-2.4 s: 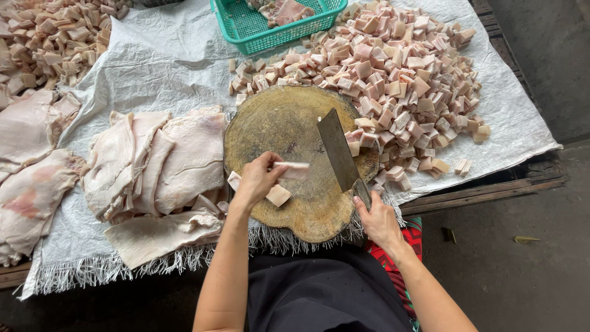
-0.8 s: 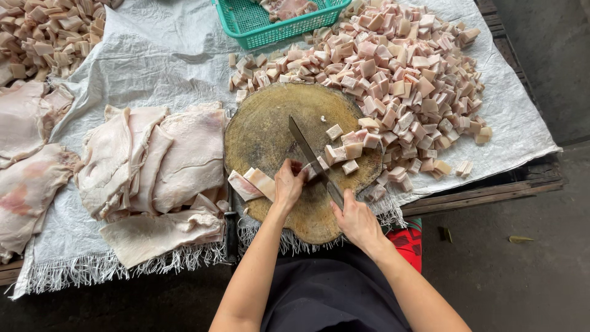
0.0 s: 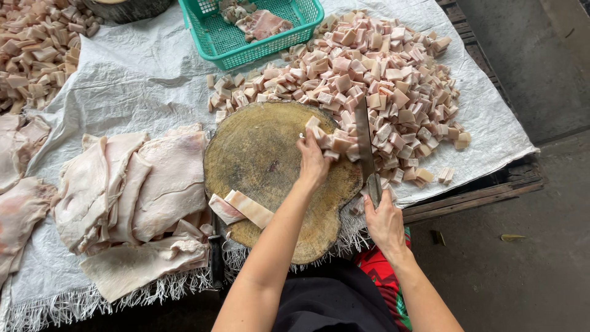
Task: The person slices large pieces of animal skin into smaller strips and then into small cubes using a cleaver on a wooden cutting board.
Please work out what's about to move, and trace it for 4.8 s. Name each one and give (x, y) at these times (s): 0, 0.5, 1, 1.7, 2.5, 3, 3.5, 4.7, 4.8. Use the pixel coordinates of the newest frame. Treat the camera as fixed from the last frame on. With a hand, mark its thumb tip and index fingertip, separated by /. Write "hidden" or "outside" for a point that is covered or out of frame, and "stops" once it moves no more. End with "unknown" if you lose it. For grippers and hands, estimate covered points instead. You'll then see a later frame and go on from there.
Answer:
steel cleaver: (366, 149) (317, 168) (327, 175) (330, 172) (307, 172) (308, 139) (315, 170) (308, 158) (302, 146)
pale skin strip: (251, 209) (252, 207) (271, 196) (303, 181) (295, 187) (300, 187) (295, 188) hidden hidden
white skin strip: hidden hidden (232, 222) (232, 222) (232, 222) (232, 222) (232, 222) (286, 201) (285, 200)
bunch of skin cubes: (332, 140) (318, 156) stops
left hand: (327, 157)/(304, 124) (246, 186)/(230, 177) (271, 183)/(267, 180) (302, 191)/(293, 189) (282, 189)/(279, 186) (291, 188)/(288, 187) (269, 184)/(268, 174) (278, 196)/(273, 191) (278, 195)/(274, 193)
right hand: (365, 195)/(375, 198) (336, 214)/(345, 214) (341, 219)/(355, 214) (347, 216)/(360, 203) (328, 214)/(339, 211) (327, 208)/(336, 206) (333, 217)/(339, 215) (331, 213)/(340, 203) (327, 211)/(334, 205)

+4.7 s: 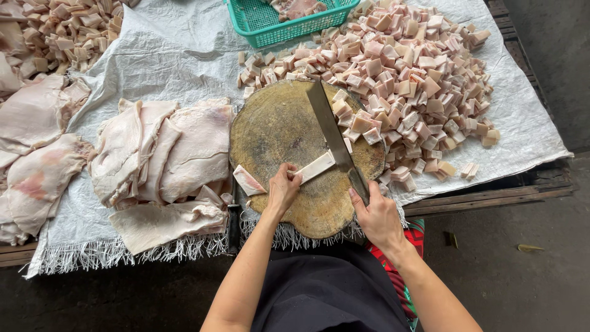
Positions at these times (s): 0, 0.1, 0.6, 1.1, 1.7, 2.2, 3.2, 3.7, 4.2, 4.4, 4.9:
steel cleaver: (334, 136) (329, 123) (334, 150) (313, 158) (308, 183) (340, 160) (323, 158) (309, 137) (338, 150) (384, 135) (404, 122)
short pink-streaked skin strip: (249, 181) (249, 181) (249, 181) (249, 181) (244, 183) (283, 179) (304, 170) (307, 170) (305, 166) hidden hidden
bunch of skin cubes: (358, 122) (358, 122) (358, 122) (358, 122) (358, 122) (355, 125) (349, 129) (349, 129) (349, 129) (346, 132) (379, 74)
left hand: (298, 174)/(293, 170) (298, 174)/(294, 172) (298, 171)/(296, 168) (301, 170)/(300, 168) (245, 175)/(237, 160) (286, 171)/(285, 164) (300, 171)/(299, 171) (300, 171)/(300, 172) (302, 165)/(302, 161) (349, 181)/(323, 150) (375, 119)/(373, 79)
right hand: (352, 191)/(361, 184) (348, 189)/(356, 185) (350, 193)/(357, 194) (332, 198)/(345, 197) (335, 223)/(344, 218) (355, 203)/(366, 201) (340, 200)/(352, 200) (328, 197)/(336, 197) (352, 199)/(355, 203) (385, 188)/(395, 185) (397, 166)/(400, 170)

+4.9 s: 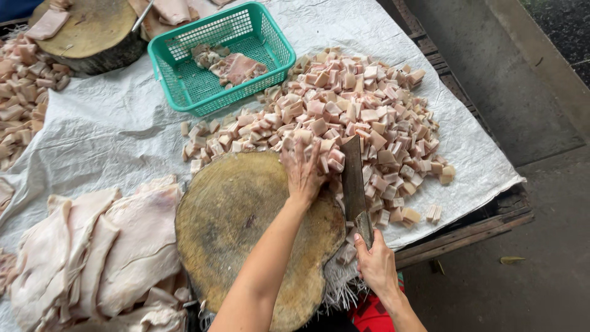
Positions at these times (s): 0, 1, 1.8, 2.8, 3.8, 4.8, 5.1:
steel cleaver: (355, 186) (340, 174) (307, 229) (309, 225) (311, 223) (324, 230) (328, 230)
skin sheet with a hole: (41, 263) (41, 263) (41, 263) (37, 244) (36, 234) (249, 238) (253, 218)
left hand: (330, 178)/(319, 141) (162, 225)/(162, 222) (163, 266)/(124, 251) (28, 267)/(25, 261) outside (245, 227)/(244, 224) (217, 221)/(196, 218)
right hand: (356, 236)/(361, 236) (350, 225)/(356, 225) (324, 282)/(338, 268) (326, 277)/(339, 264) (325, 275)/(339, 261) (336, 278)/(348, 261) (340, 283)/(351, 267)

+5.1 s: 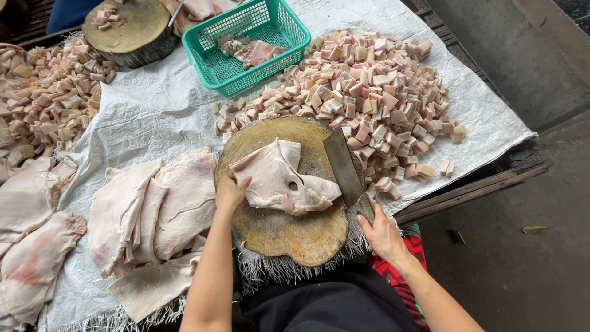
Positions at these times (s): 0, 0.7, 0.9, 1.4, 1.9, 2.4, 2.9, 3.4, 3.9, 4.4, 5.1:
steel cleaver: (347, 173) (350, 172) (351, 171) (364, 164) (331, 178) (329, 173) (290, 176) (281, 123) (285, 160) (295, 150) (315, 161)
skin sheet with a hole: (279, 178) (278, 175) (266, 164) (283, 173) (273, 183) (273, 191) (274, 193) (277, 192) (279, 196) (272, 199) (267, 206)
left hand: (249, 179)/(230, 178) (254, 179)/(260, 162) (258, 163)/(261, 139) (253, 183)/(240, 159) (265, 203)/(271, 206) (287, 214)/(296, 222) (249, 179)/(238, 172) (270, 175)/(260, 160) (276, 175)/(272, 161) (258, 186)/(265, 171) (252, 215)/(259, 203)
right hand: (359, 216)/(368, 206) (359, 216)/(368, 207) (359, 215)/(368, 209) (373, 211)/(379, 204) (347, 220)/(359, 206) (345, 216)/(356, 203) (316, 213)/(323, 200) (305, 188)/(311, 179) (301, 193)/(311, 184) (320, 194)/(328, 187) (336, 230)/(345, 216)

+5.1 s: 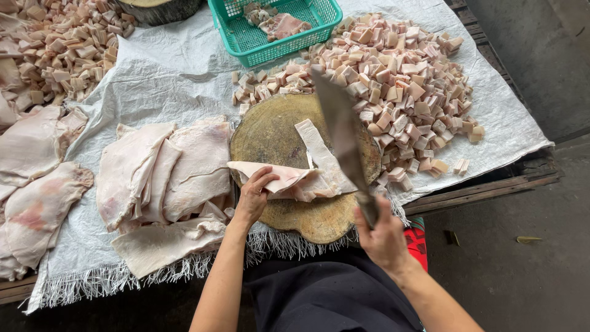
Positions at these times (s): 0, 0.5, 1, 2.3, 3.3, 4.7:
steel cleaver: (344, 140) (336, 169) (339, 155) (279, 139) (317, 183) (322, 174)
skin sheet with a hole: (284, 181) (273, 181) (281, 164) (278, 177) (277, 185) (256, 167)
long wide skin strip: (321, 157) (313, 144) (343, 146) (336, 147) stops
long narrow skin strip: hidden hidden hidden hidden (310, 160) (323, 157)
left hand: (268, 188)/(277, 177) (253, 177)/(256, 165) (260, 150)/(254, 148) (273, 161)/(270, 144) (257, 183)/(266, 172) (291, 197)/(289, 190)
right hand: (356, 211)/(367, 199) (356, 211)/(364, 207) (353, 203)/(361, 192) (300, 171)/(308, 168) (332, 214)/(340, 202) (340, 217)/(350, 207)

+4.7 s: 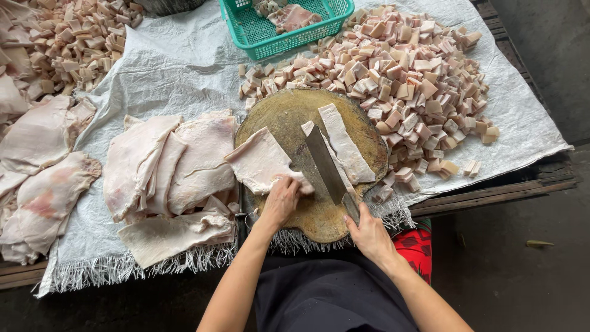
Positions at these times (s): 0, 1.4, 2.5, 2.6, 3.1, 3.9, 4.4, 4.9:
steel cleaver: (330, 172) (311, 181) (292, 201) (289, 201) (259, 167) (349, 171) (376, 188) (346, 206)
skin sheet with a hole: (264, 163) (281, 156) stops
long narrow skin strip: (331, 155) (329, 162) (329, 162) (329, 162) (329, 162) (329, 162) (326, 163) (319, 162)
left hand: (298, 194)/(297, 187) (270, 183)/(265, 181) (267, 192)/(262, 185) (267, 193)/(263, 187) (269, 199)/(265, 195) (302, 198)/(297, 183) (315, 202)/(317, 195) (313, 193)/(303, 194)
right hand: (346, 216)/(357, 207) (337, 229)/(340, 218) (320, 242)/(326, 232) (316, 242)/(322, 233) (280, 202)/(289, 196) (369, 223)/(375, 212) (390, 239)/(393, 232) (372, 256)/(373, 244)

